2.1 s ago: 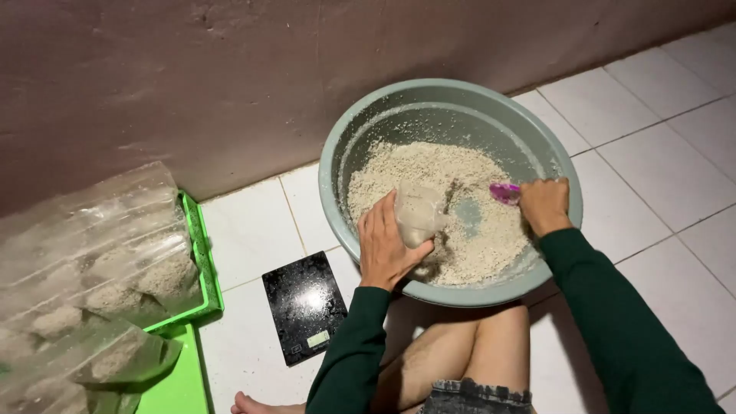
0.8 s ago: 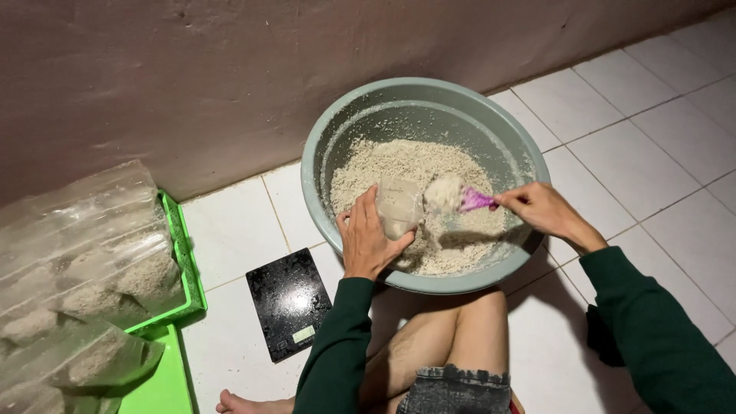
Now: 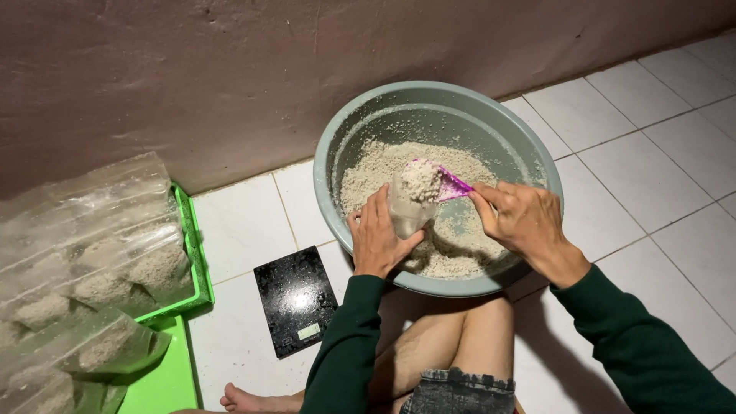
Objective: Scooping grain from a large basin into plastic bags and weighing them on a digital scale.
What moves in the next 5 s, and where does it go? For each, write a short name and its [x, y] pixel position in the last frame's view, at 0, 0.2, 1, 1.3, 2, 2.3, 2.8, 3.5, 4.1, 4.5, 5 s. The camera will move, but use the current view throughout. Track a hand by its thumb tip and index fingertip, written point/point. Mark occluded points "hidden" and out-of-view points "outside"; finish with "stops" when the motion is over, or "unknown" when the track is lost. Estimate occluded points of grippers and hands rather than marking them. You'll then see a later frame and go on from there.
purple plastic scoop: [455, 187] [454, 187] [447, 191] [447, 192] [496, 197] [495, 180] [460, 212] [483, 211] [458, 188] [451, 191] [449, 191]
right hand: [477, 193]/[477, 194] [475, 195]/[475, 196] [472, 202]/[477, 202] [471, 202]/[474, 199] [512, 198]/[517, 207] [514, 184]/[516, 192] [475, 213]/[487, 220] [510, 214]/[508, 224] [485, 196]/[478, 198] [475, 202]/[476, 200] [472, 204]/[479, 201]

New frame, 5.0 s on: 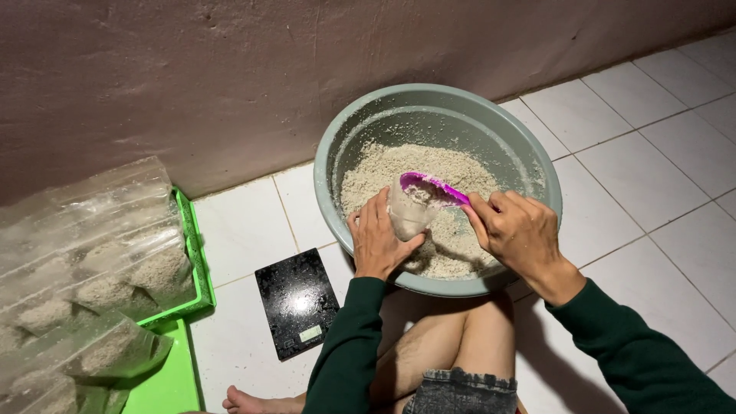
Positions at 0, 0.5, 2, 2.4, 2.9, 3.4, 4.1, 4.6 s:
purple plastic scoop: [446, 191] [444, 194] [464, 215] [459, 221] [474, 209] [457, 188] [444, 191] [458, 175]
right hand: [470, 204]/[477, 201] [471, 201]/[472, 200] [483, 202]/[486, 209] [476, 222]/[486, 230] [498, 215]/[492, 216] [483, 200]/[477, 194] [471, 201]/[473, 201] [487, 192]/[489, 188]

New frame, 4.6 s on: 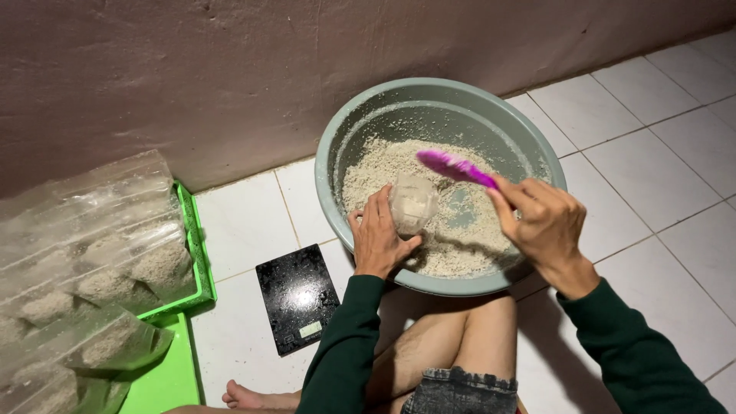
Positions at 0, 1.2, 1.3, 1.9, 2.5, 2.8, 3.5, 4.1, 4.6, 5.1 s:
purple plastic scoop: [465, 170] [490, 228] stops
clear plastic bag of grain: [413, 205] [407, 222] [404, 225] [348, 200] [296, 280] [299, 280] [309, 277] stops
left hand: [416, 237]/[390, 185] [382, 203]/[380, 204] [380, 210]/[377, 211] [315, 189]/[314, 193] [272, 282]/[273, 284] [280, 292]/[274, 286] [280, 307]/[282, 287] [274, 313]/[274, 292] [279, 313]/[274, 287] [299, 315]/[267, 266]
right hand: [495, 188]/[497, 183] [432, 221]/[435, 218] [427, 227]/[428, 222] [378, 187]/[387, 183] [322, 264]/[321, 262] [327, 272]/[323, 264] [333, 283]/[326, 275] [342, 275]/[337, 265] [341, 271]/[338, 265] [335, 270]/[331, 265]

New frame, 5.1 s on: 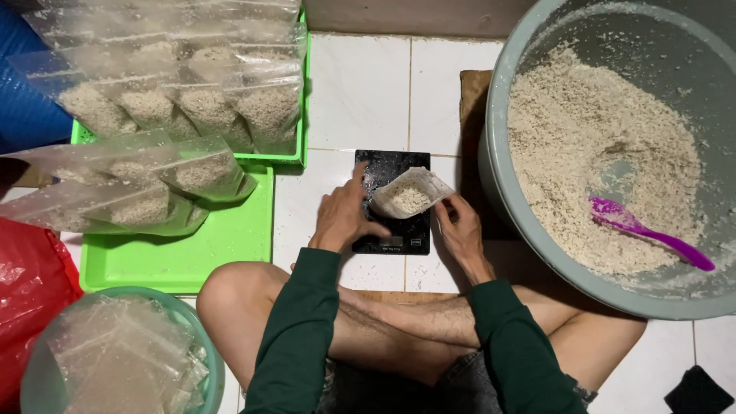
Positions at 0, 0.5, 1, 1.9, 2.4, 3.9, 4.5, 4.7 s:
purple plastic scoop: [642, 230] [642, 230] [642, 230] [642, 230] [642, 230] [642, 230] [642, 230] [629, 210]
clear plastic bag of grain: [409, 194] [409, 194] [407, 194] [403, 199] [404, 198] [611, 183] [582, 190] [581, 181]
left hand: [382, 236]/[365, 167] [362, 223]/[367, 180] [380, 233]/[372, 170] [383, 200]/[379, 194] [382, 196]/[378, 192] [565, 165]/[566, 168] [544, 163]/[554, 154] [535, 199]/[566, 143]
right hand: [438, 203]/[434, 196] [429, 206]/[426, 198] [436, 206]/[437, 194] [442, 198]/[437, 193] [442, 196]/[440, 194] [644, 217]/[661, 219] [611, 245]/[613, 233] [668, 220]/[672, 210]

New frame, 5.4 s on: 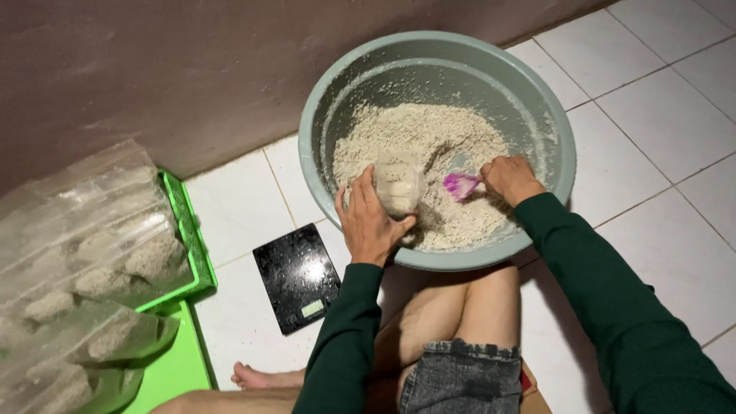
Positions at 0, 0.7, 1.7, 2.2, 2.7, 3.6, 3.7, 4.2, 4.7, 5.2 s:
purple plastic scoop: [470, 185] [481, 176] [452, 155] [446, 160] [482, 166] [481, 159] [482, 146] [443, 155] [479, 158] [467, 198]
left hand: [410, 220]/[371, 166] [410, 219]/[371, 168] [412, 219]/[372, 169] [411, 218]/[369, 172] [411, 217]/[371, 173] [409, 216]/[370, 174] [414, 217]/[367, 175] [410, 217]/[370, 174] [410, 217]/[369, 173] [410, 237]/[386, 167]
right hand: [491, 169]/[495, 179] [508, 176]/[505, 187] [470, 164]/[473, 165] [466, 175]/[462, 165] [499, 175]/[506, 174] [504, 170]/[499, 166] [508, 160]/[505, 156] [467, 173]/[465, 165] [501, 173]/[511, 177] [429, 223]/[436, 198]

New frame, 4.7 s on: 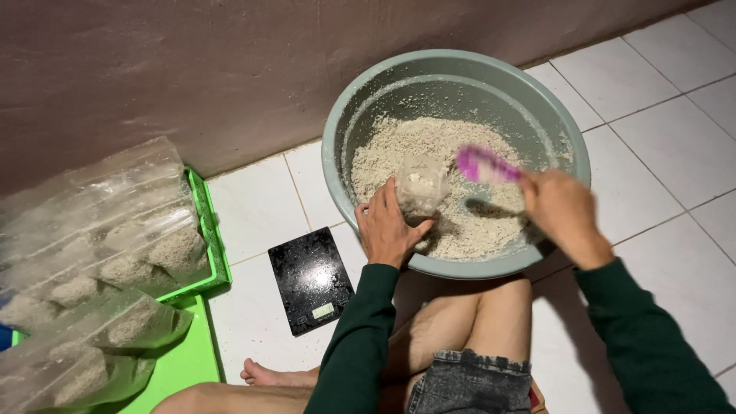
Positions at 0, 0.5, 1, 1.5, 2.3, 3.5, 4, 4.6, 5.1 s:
purple plastic scoop: [497, 169] [482, 208] stops
clear plastic bag of grain: [420, 190] [429, 200] [410, 204] [388, 160] [288, 268] [319, 262] [318, 260] [318, 259] [299, 253]
left hand: [429, 222]/[392, 177] [429, 241]/[408, 172] [379, 192]/[379, 184] [355, 172]/[353, 167] [269, 280]/[270, 274] [281, 293]/[286, 278] [275, 289]/[282, 277] [274, 290]/[278, 273] [308, 285]/[274, 226]
right hand: [521, 182]/[530, 188] [449, 227]/[457, 203] [432, 209]/[435, 203] [429, 150]/[426, 148] [314, 257]/[307, 255] [344, 260]/[334, 251] [342, 258]/[335, 251] [341, 256]/[332, 248] [319, 273]/[320, 227]

